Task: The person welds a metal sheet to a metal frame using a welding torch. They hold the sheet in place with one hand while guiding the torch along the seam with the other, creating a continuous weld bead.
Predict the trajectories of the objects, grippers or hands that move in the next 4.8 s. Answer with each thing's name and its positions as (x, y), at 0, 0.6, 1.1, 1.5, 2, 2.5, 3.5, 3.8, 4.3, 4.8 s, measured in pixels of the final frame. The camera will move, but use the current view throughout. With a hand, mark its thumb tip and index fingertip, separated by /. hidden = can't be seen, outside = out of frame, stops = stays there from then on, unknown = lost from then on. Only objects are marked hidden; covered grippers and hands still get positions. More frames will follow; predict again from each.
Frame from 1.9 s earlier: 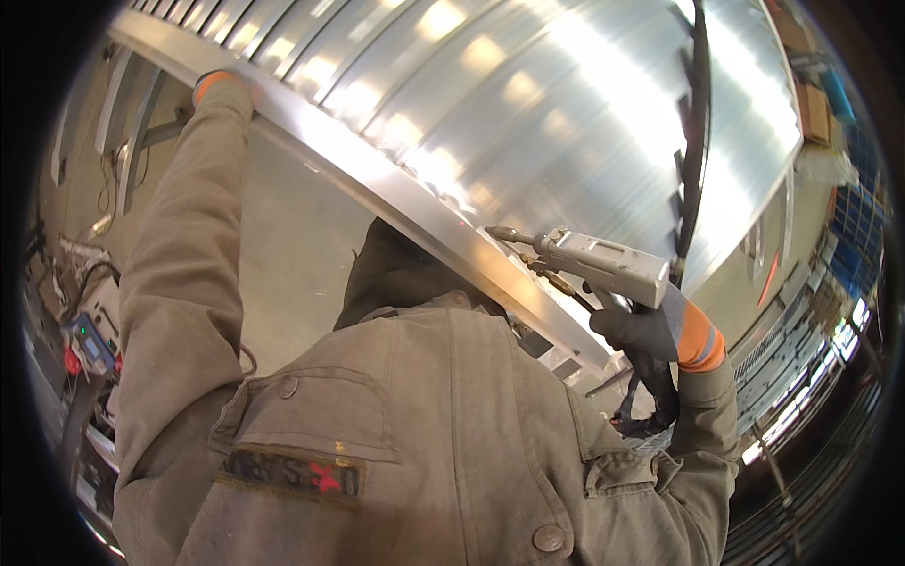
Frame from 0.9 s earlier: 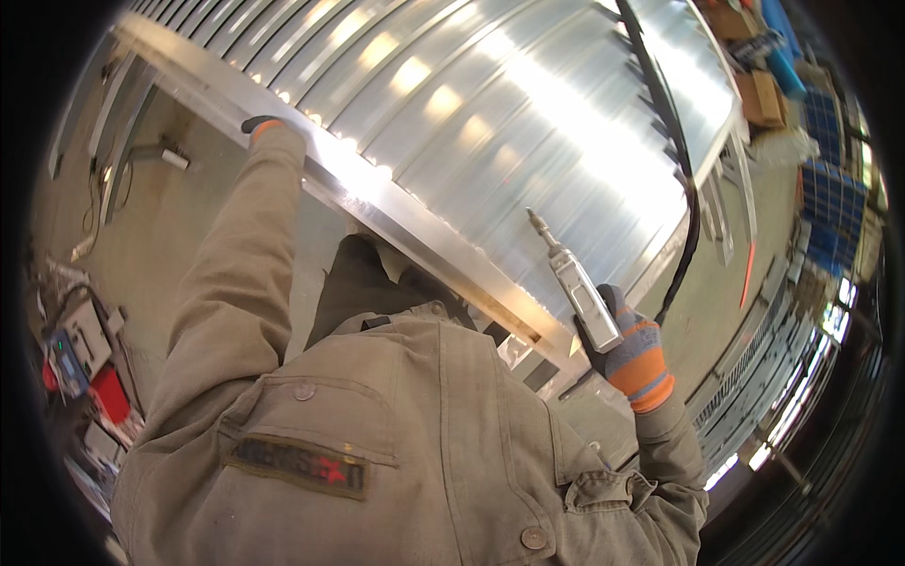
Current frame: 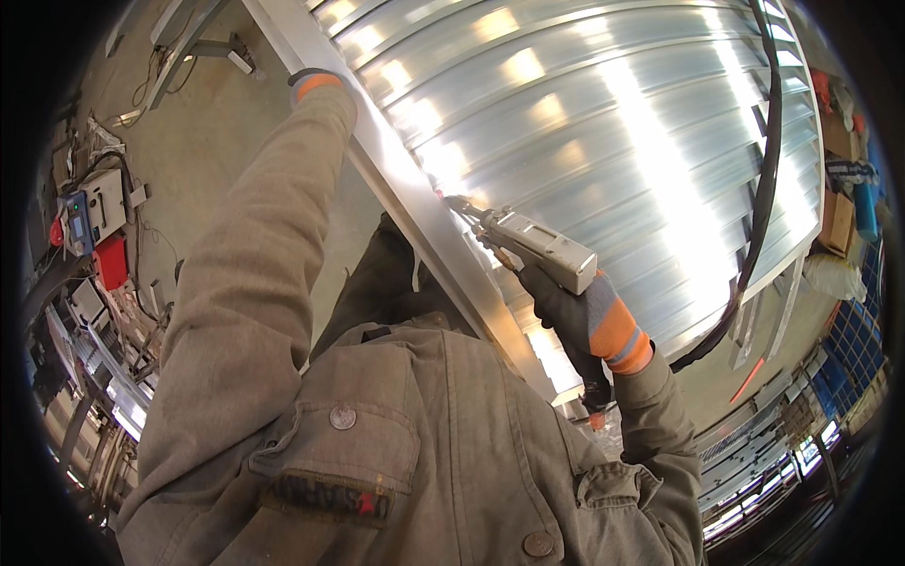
silver handheld welding torch: (537, 248) (540, 238) (543, 236) (548, 240) (553, 249) (557, 260) (561, 277) (557, 275) (560, 272) (565, 278)
right hand: (527, 279)/(521, 264) (523, 267)/(520, 248) (526, 271)/(515, 257) (530, 266)/(525, 258) (537, 273)/(530, 263) (541, 285)/(534, 269) (547, 303)/(541, 281) stops

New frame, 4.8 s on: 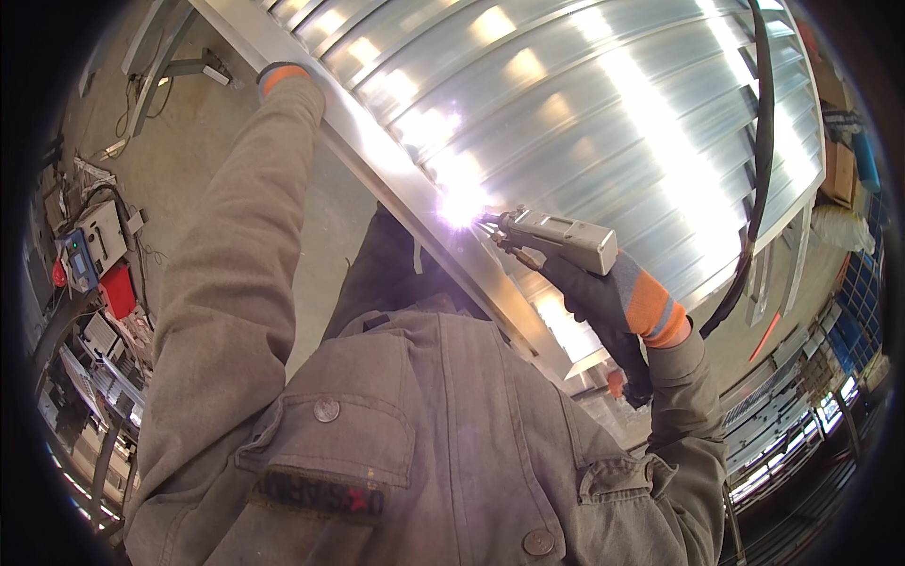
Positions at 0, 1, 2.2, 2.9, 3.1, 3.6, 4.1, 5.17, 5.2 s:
silver handheld welding torch: (563, 238) (573, 255) (582, 278) (580, 271) (582, 269) (585, 274) (590, 281) (596, 300) (596, 300)
right hand: (547, 266)/(535, 238) (560, 283)/(551, 257) (571, 308)/(567, 288) (569, 297)/(557, 270) (571, 297)/(558, 272) (574, 298)/(558, 272) (580, 308)/(564, 283) (586, 325)/(573, 301) (587, 325)/(573, 301)

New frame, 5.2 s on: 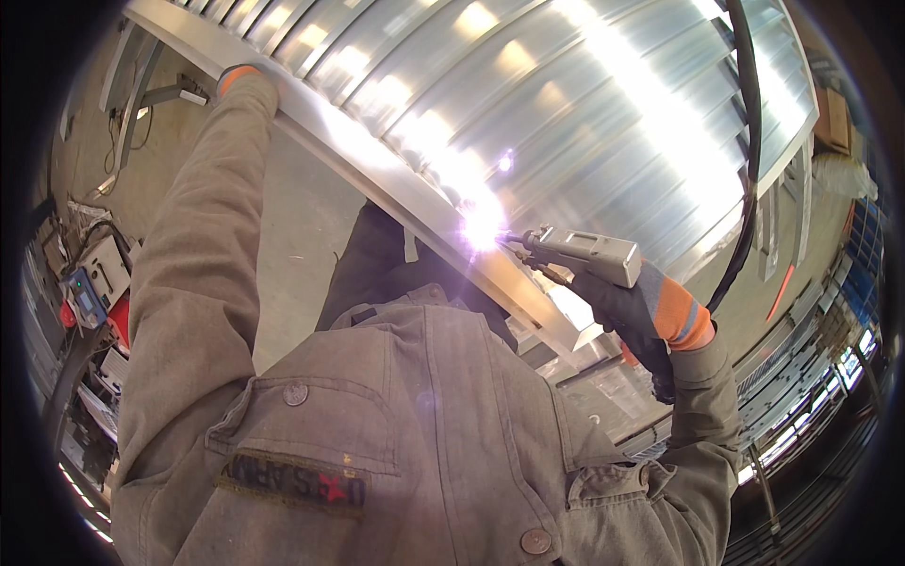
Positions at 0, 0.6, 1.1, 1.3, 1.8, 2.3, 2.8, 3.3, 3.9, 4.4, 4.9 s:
silver handheld welding torch: (585, 252) (595, 268) (589, 264) (588, 261) (588, 260) (593, 264) (596, 272) (601, 278) (608, 292) (620, 303) (605, 295)
right hand: (577, 280)/(563, 258) (589, 298)/(581, 279) (582, 294)/(570, 270) (579, 289)/(562, 266) (577, 286)/(561, 265) (585, 291)/(565, 267) (592, 300)/(575, 277) (595, 305)/(582, 287) (601, 317)/(581, 288) (614, 332)/(604, 320) (599, 321)/(589, 303)

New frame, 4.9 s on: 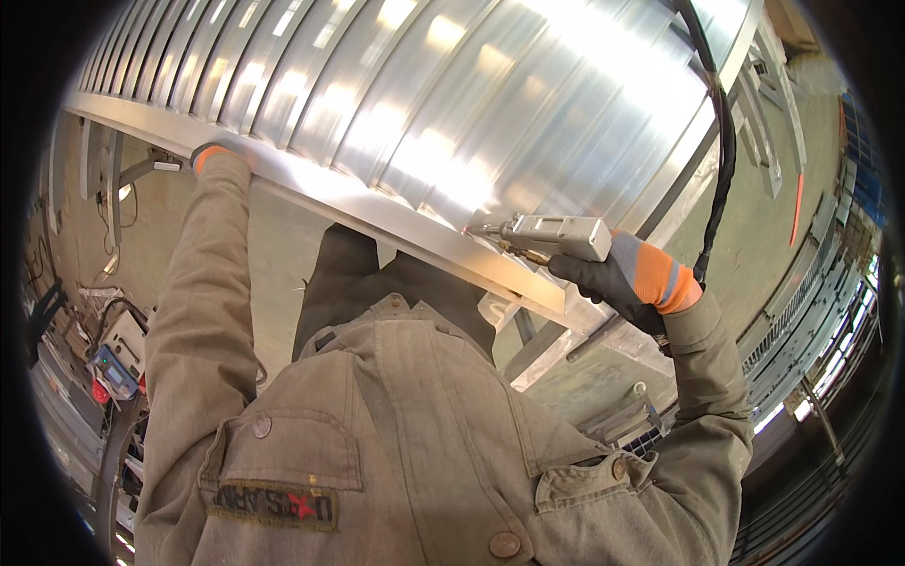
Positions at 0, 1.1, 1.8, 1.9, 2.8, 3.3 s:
silver handheld welding torch: (559, 235) (559, 231) (567, 238) (569, 239) (584, 253) (603, 265)
right hand: (552, 264)/(549, 250) (553, 259)/(537, 239) (562, 268)/(557, 252) (563, 268)/(560, 254) (582, 288)/(581, 271) (602, 294)/(598, 279)

